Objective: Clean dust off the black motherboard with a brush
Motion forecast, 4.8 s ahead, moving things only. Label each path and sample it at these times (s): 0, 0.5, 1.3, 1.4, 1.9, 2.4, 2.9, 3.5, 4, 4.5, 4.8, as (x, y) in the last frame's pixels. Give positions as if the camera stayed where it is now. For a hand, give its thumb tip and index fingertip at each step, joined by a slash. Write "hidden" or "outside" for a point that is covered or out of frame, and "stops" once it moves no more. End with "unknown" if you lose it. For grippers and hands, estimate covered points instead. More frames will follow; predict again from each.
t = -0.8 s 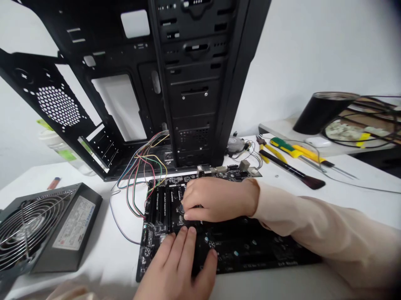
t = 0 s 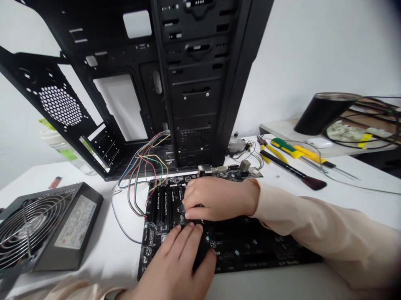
left hand: (209, 258)/(210, 251) (187, 246)/(195, 231) (183, 227)/(187, 224) (184, 226)/(188, 222) (183, 224)/(188, 222) (187, 228)/(189, 224) (186, 227)/(189, 225) (190, 228)/(189, 227) (189, 230)/(190, 225) (194, 237)/(191, 221) (198, 244)/(189, 219)
right hand: (184, 216)/(194, 219) (188, 209)/(185, 214) (184, 208)/(183, 212) (184, 208)/(184, 212) (184, 207)/(187, 211) (185, 206)/(189, 211) (186, 208)/(188, 212) (187, 208)/(188, 212) (187, 208)/(187, 212) (186, 208)/(188, 210) (188, 207)/(185, 207)

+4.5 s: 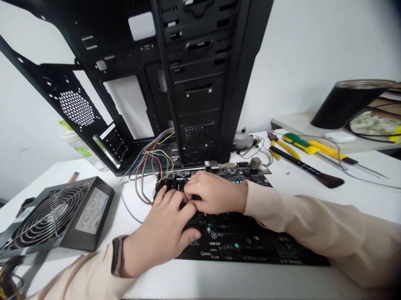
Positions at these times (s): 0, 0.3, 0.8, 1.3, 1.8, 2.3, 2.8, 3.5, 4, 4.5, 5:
left hand: (197, 229)/(195, 214) (201, 235)/(193, 213) (207, 244)/(190, 216) (211, 246)/(192, 208) (205, 241)/(192, 206) (204, 241)/(197, 206) (203, 234)/(196, 205) (175, 209)/(182, 189) (181, 209)/(187, 203) (184, 208)/(187, 200) (183, 208)/(184, 195)

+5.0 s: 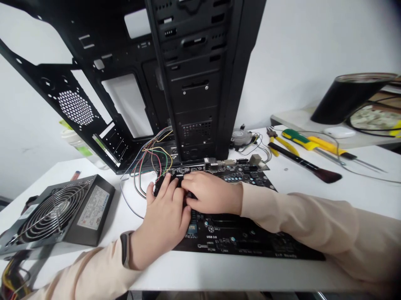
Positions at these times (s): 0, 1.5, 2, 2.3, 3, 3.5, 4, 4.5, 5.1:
left hand: (182, 204)/(183, 192) (184, 207)/(187, 196) (184, 207)/(186, 198) (184, 207)/(187, 200) (182, 207)/(184, 200) stops
right hand: (186, 197)/(187, 196) (188, 195)/(175, 186) (187, 195)/(179, 190) (187, 195)/(179, 191) (187, 197)/(178, 193) (188, 195)/(175, 189) (190, 196)/(177, 189) stops

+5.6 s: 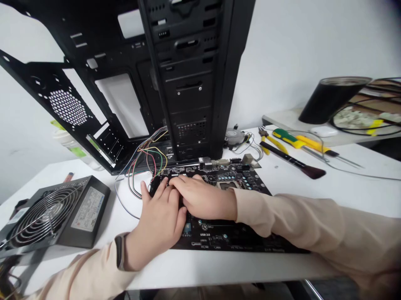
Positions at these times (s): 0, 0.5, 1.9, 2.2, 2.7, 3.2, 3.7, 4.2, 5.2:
silver coin cell battery: hidden hidden hidden hidden hidden hidden hidden (182, 174) (258, 165)
left hand: (180, 205)/(180, 195) (178, 204)/(178, 194) (177, 204)/(180, 194) (178, 205)/(181, 193) (179, 204)/(179, 191) (178, 204)/(180, 191) (179, 205)/(180, 186) (181, 207)/(182, 188) (183, 209)/(184, 197)
right hand: (184, 198)/(171, 192) (185, 198)/(170, 191) (185, 196)/(171, 191) (184, 194)/(171, 189) (185, 198)/(172, 191) (185, 197)/(171, 190) (182, 193)/(171, 183) (187, 171)/(177, 174) (264, 166)/(265, 173)

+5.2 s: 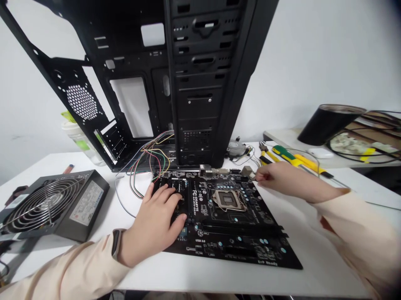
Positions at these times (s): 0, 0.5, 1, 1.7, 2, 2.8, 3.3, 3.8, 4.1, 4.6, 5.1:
black-handled dusting brush: (266, 160) (266, 160) (266, 160) (266, 160) (266, 160) (266, 160) (266, 160) (266, 160) (266, 160) (303, 188) (292, 177)
silver coin cell battery: (257, 178) (257, 180) hidden hidden hidden (264, 184) stops
left hand: (181, 212)/(182, 200) (180, 212)/(182, 201) (189, 245)/(193, 231) (189, 246)/(194, 238) (183, 235)/(196, 232) (182, 239)/(199, 223) (199, 242)/(206, 214) (206, 231)/(212, 205) (206, 232)/(213, 207) stops
right hand: (263, 179)/(263, 186) (262, 182)/(260, 186) (250, 169)/(250, 173) (239, 176)/(235, 171) (236, 181)/(230, 177) (227, 238)/(204, 208) (223, 238)/(204, 209) (232, 205)/(223, 199) (234, 193)/(228, 191) (266, 162)/(269, 167) (265, 166)/(269, 168)

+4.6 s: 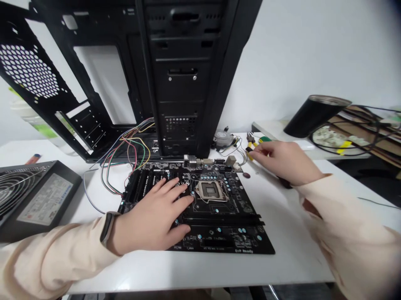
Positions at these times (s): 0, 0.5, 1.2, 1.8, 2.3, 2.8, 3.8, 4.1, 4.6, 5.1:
black-handled dusting brush: (282, 179) (274, 168) (289, 145) (248, 177) (259, 171) (258, 176) (247, 202) (238, 197) (236, 197) (231, 192)
left hand: (184, 226)/(192, 200) (185, 227)/(193, 202) (186, 227)/(192, 202) (186, 228)/(192, 202) (187, 228)/(193, 203) (187, 228)/(193, 203) (185, 226)/(193, 187) (184, 225)/(194, 184) (184, 225)/(192, 186) (184, 224)/(195, 193)
right hand: (250, 153)/(252, 158) (249, 157)/(252, 159) (265, 139)/(274, 148) (226, 176)/(231, 187) (230, 171)/(237, 182) (233, 173)/(234, 179) (223, 204)/(221, 205) (215, 197)/(211, 195) (214, 197)/(214, 201) (212, 191)/(209, 187)

